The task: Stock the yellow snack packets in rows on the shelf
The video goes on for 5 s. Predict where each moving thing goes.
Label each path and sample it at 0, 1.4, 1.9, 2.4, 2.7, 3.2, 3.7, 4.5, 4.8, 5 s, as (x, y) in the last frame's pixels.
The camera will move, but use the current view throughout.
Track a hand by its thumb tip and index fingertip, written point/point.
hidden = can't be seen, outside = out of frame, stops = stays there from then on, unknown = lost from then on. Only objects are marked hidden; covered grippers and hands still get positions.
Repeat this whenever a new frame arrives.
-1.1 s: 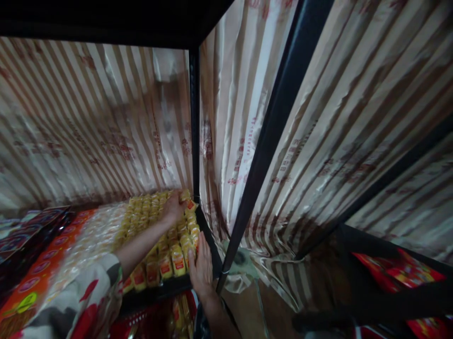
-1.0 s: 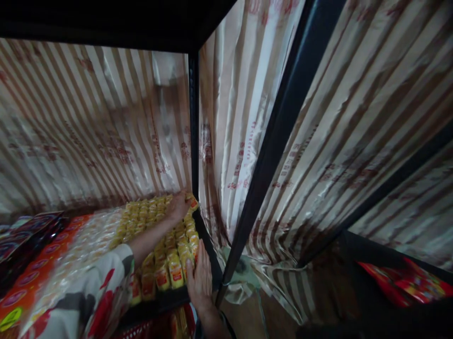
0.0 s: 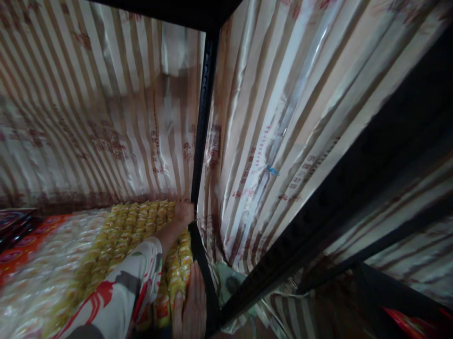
yellow snack packet: hidden hidden hidden hidden hidden outside outside outside (159, 268) (180, 228)

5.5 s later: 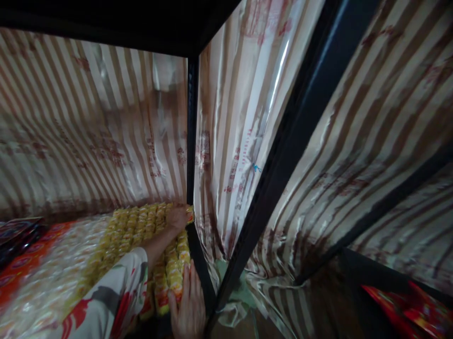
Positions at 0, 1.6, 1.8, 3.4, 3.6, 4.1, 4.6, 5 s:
left hand: (189, 212)/(189, 210) outside outside outside outside outside outside outside
right hand: (170, 291)/(187, 265) (169, 287)/(186, 260) (165, 316)/(179, 282) outside outside outside outside outside/(159, 331)

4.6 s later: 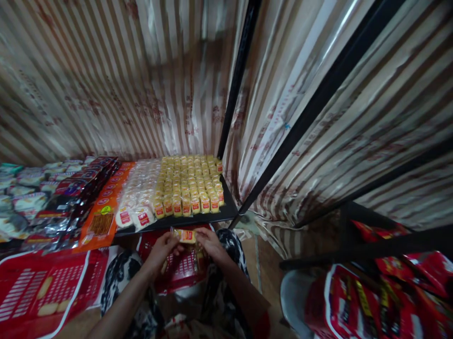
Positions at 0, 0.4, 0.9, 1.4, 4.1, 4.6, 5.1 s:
yellow snack packet: (186, 235) (197, 225) (216, 180) (225, 163) (220, 170) stops
left hand: (181, 235)/(181, 238) (193, 221)/(191, 220) (214, 177)/(212, 170) (225, 163)/(226, 157) unknown
right hand: (195, 233)/(192, 234) (212, 222)/(210, 216) (225, 198)/(230, 190) (223, 200)/(227, 192) unknown

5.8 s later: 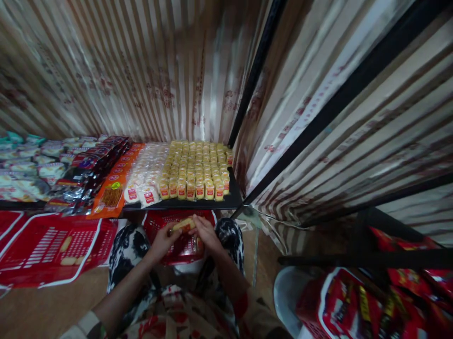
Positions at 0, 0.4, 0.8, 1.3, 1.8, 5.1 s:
yellow snack packet: (183, 225) (194, 217) (210, 199) (235, 159) (233, 159) (231, 161)
left hand: (182, 230)/(182, 226) (194, 218)/(191, 213) (216, 198)/(211, 197) (237, 157)/(236, 150) (235, 160)/(237, 159) (188, 238)/(189, 238)
right hand: (193, 216)/(188, 221) (202, 216)/(199, 219) (221, 203)/(215, 200) (230, 186)/(237, 177) (235, 178)/(234, 175) (183, 230)/(185, 231)

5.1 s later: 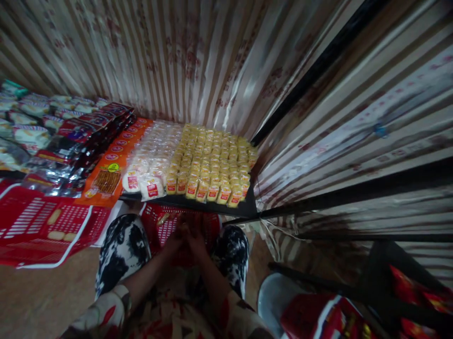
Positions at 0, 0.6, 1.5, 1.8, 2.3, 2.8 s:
yellow snack packet: hidden (201, 235) (226, 210) (245, 182) (268, 163) (257, 168)
left hand: (189, 239)/(190, 238) (189, 236)/(193, 226) (227, 209)/(224, 193) (245, 183)/(245, 170) (268, 166)/(268, 157) (258, 168)/(259, 162)
right hand: (185, 229)/(185, 229) (205, 237)/(206, 217) (248, 205)/(253, 194) (247, 196)/(254, 186) stops

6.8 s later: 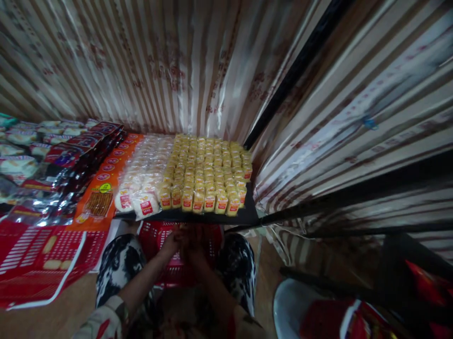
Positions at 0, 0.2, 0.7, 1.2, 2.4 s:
yellow snack packet: hidden (189, 240) (203, 242) (228, 220) (253, 180)
left hand: (185, 241)/(185, 237) (188, 240)/(184, 237) (202, 241)/(200, 228) (231, 223)/(224, 209) (256, 178)/(256, 173)
right hand: (183, 239)/(183, 238) (188, 243)/(188, 237) (208, 247)/(208, 232) (235, 233)/(232, 220) (257, 201)/(253, 193)

